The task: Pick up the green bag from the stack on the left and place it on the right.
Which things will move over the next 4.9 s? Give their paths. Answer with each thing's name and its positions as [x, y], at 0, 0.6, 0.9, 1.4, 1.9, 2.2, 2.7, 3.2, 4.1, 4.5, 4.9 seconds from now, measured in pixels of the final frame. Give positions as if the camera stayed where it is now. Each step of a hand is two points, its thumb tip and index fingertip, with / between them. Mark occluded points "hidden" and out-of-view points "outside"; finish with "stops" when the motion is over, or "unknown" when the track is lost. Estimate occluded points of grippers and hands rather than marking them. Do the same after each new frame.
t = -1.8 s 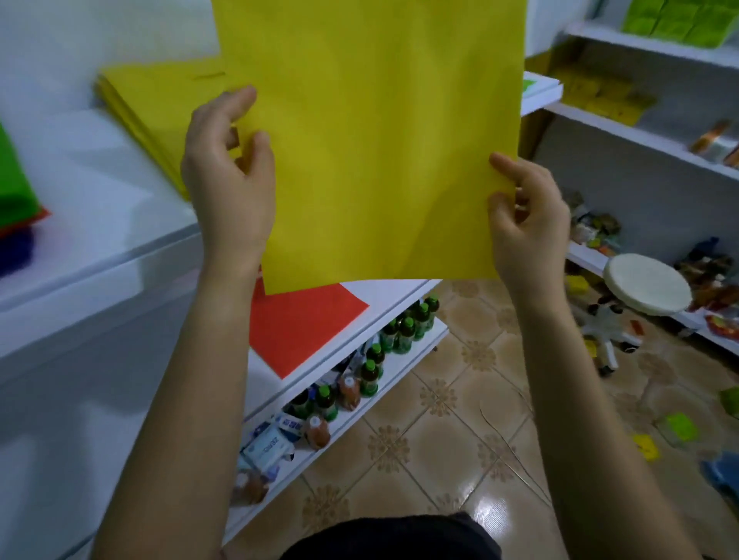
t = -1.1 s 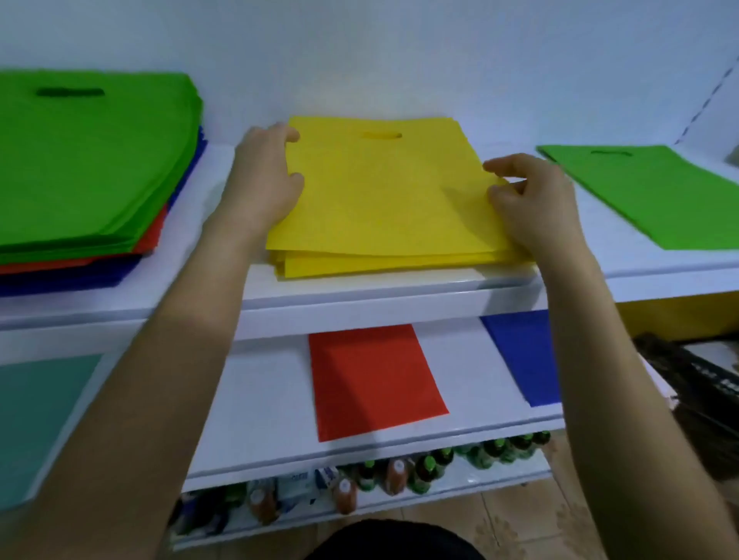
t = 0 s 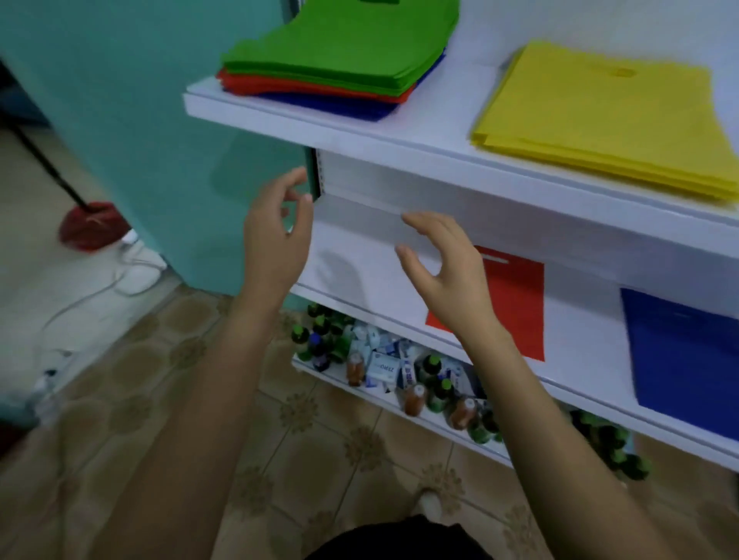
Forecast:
green fabric bag: [352, 35] [352, 35] [352, 35] [352, 35] [315, 30] [326, 40] [317, 37] [271, 9] [446, 456] outside outside
left hand: [302, 192]/[302, 170] [8, 310]/outside outside [129, 5]/outside [294, 24]/[291, 33] [307, 39]/[297, 40] [294, 25]/[289, 15] outside [362, 329]/[405, 315] [432, 453]/[487, 455] [580, 472]/[653, 481]
right hand: [400, 242]/[401, 219] [112, 339]/[121, 297] [50, 225]/[56, 188] [160, 14]/outside [372, 36]/[402, 54] [374, 59]/[410, 63] [369, 59]/[413, 34] [339, 46]/[333, 25] outside/[397, 555] outside outside

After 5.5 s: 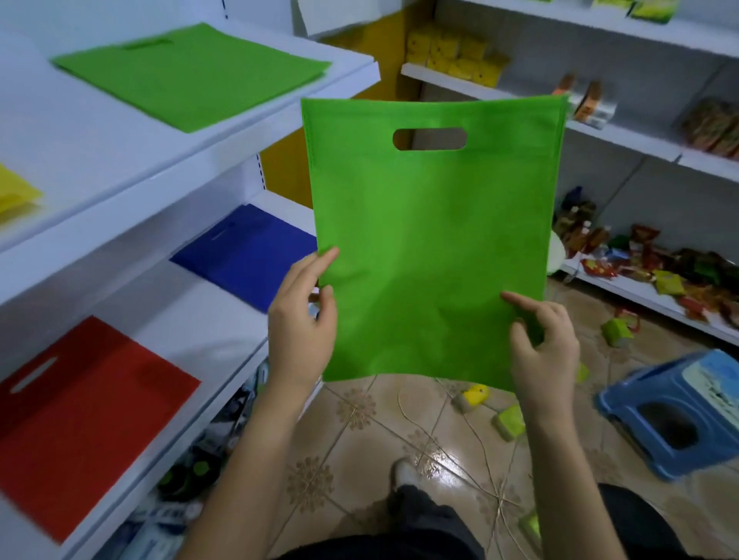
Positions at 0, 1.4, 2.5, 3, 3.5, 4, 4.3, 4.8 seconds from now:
green fabric bag: [430, 245] [206, 83] hidden hidden hidden hidden [205, 66] [205, 66]
left hand: [324, 285]/[333, 244] [134, 65]/[99, 47] outside unknown
right hand: [514, 319]/[506, 287] [281, 40]/[262, 22] [208, 539]/outside outside unknown

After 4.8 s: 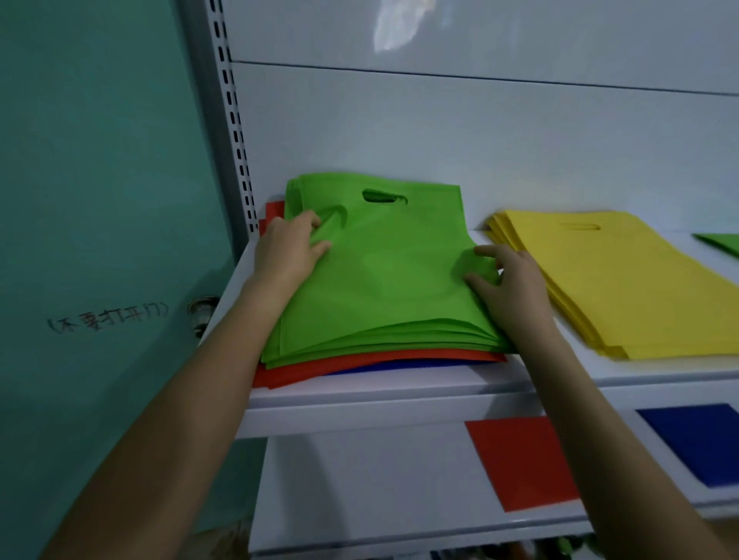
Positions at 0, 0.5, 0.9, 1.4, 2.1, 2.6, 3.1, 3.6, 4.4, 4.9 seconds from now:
green fabric bag: [381, 260] [414, 274] [574, 401] outside outside outside outside outside outside outside
left hand: [331, 243]/[316, 221] [342, 191]/[333, 148] [494, 304]/[500, 241] outside outside outside outside outside outside outside
right hand: [467, 274]/[475, 248] [541, 303]/[527, 271] [722, 492]/outside outside outside outside outside outside outside outside

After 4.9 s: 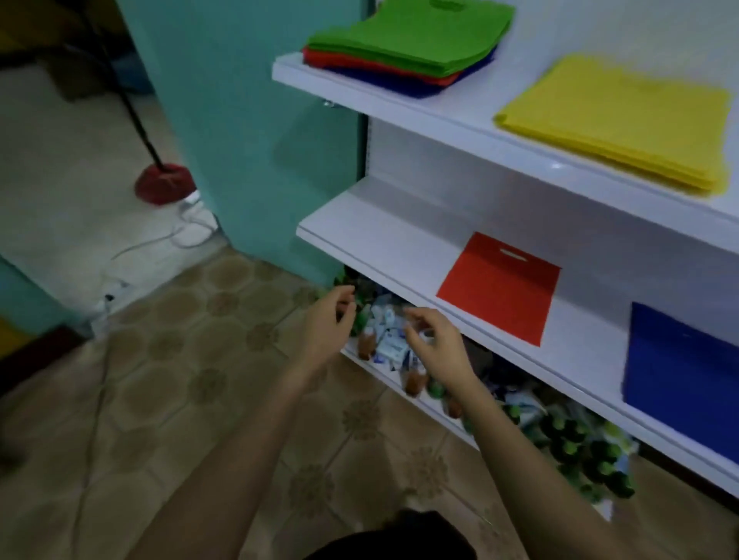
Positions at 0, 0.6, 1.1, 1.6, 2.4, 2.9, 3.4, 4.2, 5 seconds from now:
green fabric bag: [418, 29] [418, 29] [418, 29] [424, 55] [431, 64] [434, 69] [434, 63] [628, 317] outside
left hand: [351, 302]/[352, 287] [271, 92]/[267, 80] outside [385, 24]/[376, 28] [383, 24]/[377, 6] [376, 6]/[375, 3] outside [551, 161]/[591, 134] outside
right hand: [404, 326]/[401, 311] [305, 120]/[306, 101] outside [465, 51]/[482, 59] [472, 45]/[486, 37] [469, 41]/[479, 39] [459, 20]/[472, 18] [670, 387]/[705, 383] outside

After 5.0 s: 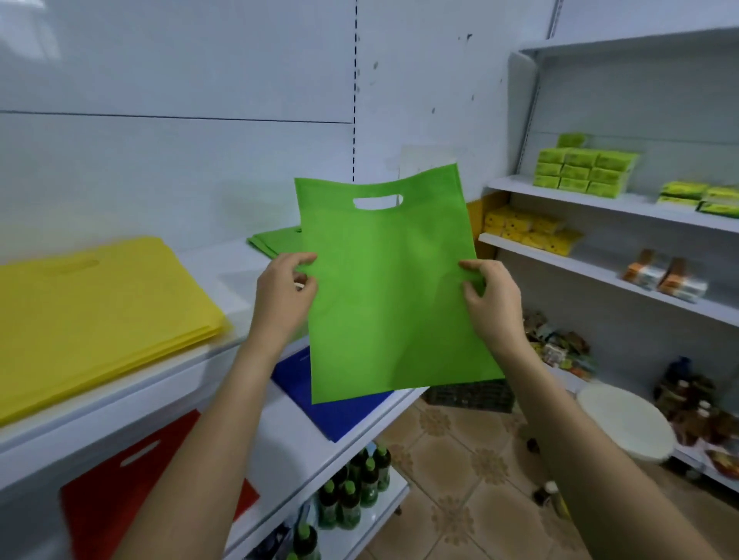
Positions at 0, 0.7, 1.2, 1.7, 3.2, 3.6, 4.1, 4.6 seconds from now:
green fabric bag: [395, 289] [316, 255] [301, 247] stops
left hand: [307, 276]/[312, 251] [282, 242]/[276, 229] [278, 241]/[265, 233] [213, 334]/[187, 322] unknown
right hand: [468, 280]/[463, 259] [382, 220]/[372, 206] [367, 225]/[357, 213] [298, 320]/[267, 309] unknown

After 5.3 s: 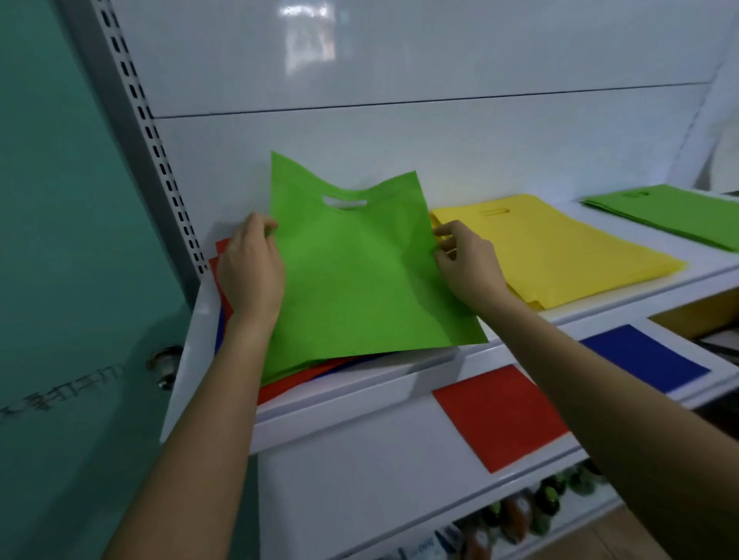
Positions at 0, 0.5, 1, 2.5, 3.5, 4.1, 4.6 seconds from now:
green fabric bag: [358, 271] [503, 319] outside [733, 204] [717, 215] [717, 215] hidden
left hand: [262, 231]/[263, 218] [409, 271]/[422, 223] [705, 347]/[714, 296] [663, 195]/[650, 177] [677, 203]/[666, 198] outside outside/[735, 452]
right hand: [441, 247]/[435, 230] [598, 321]/[591, 280] outside outside outside outside outside

